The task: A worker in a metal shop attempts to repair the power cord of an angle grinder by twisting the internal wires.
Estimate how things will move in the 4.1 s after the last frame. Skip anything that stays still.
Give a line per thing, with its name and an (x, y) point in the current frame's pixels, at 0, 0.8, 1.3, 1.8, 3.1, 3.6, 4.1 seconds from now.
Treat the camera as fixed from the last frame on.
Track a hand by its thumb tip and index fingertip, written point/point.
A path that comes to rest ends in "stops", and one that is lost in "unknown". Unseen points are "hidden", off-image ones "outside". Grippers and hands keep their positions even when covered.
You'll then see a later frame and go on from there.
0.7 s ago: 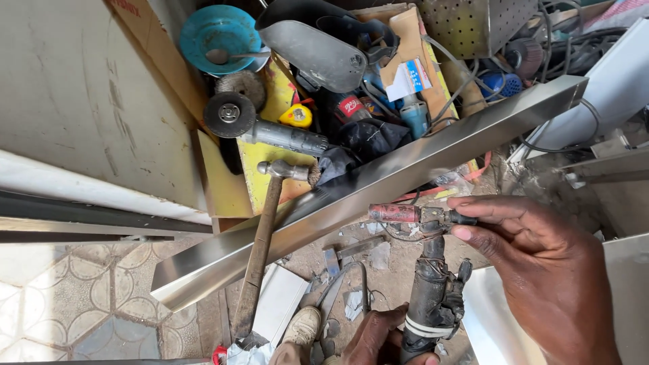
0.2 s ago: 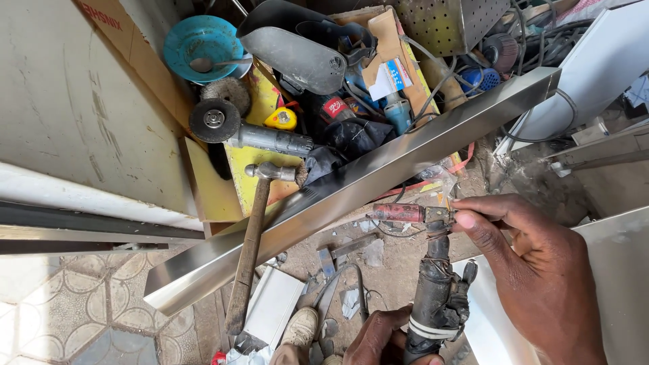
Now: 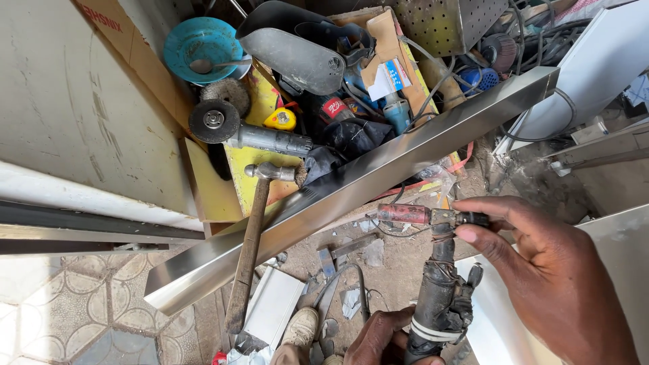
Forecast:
black taped welding torch with pink nozzle: (440, 288) (461, 296) (578, 358) hidden hidden hidden hidden
left hand: (448, 352)/(423, 310) (455, 354)/(435, 309) outside/(514, 362) outside unknown
right hand: (469, 232)/(461, 214) (523, 235)/(516, 230) outside/(630, 288) unknown

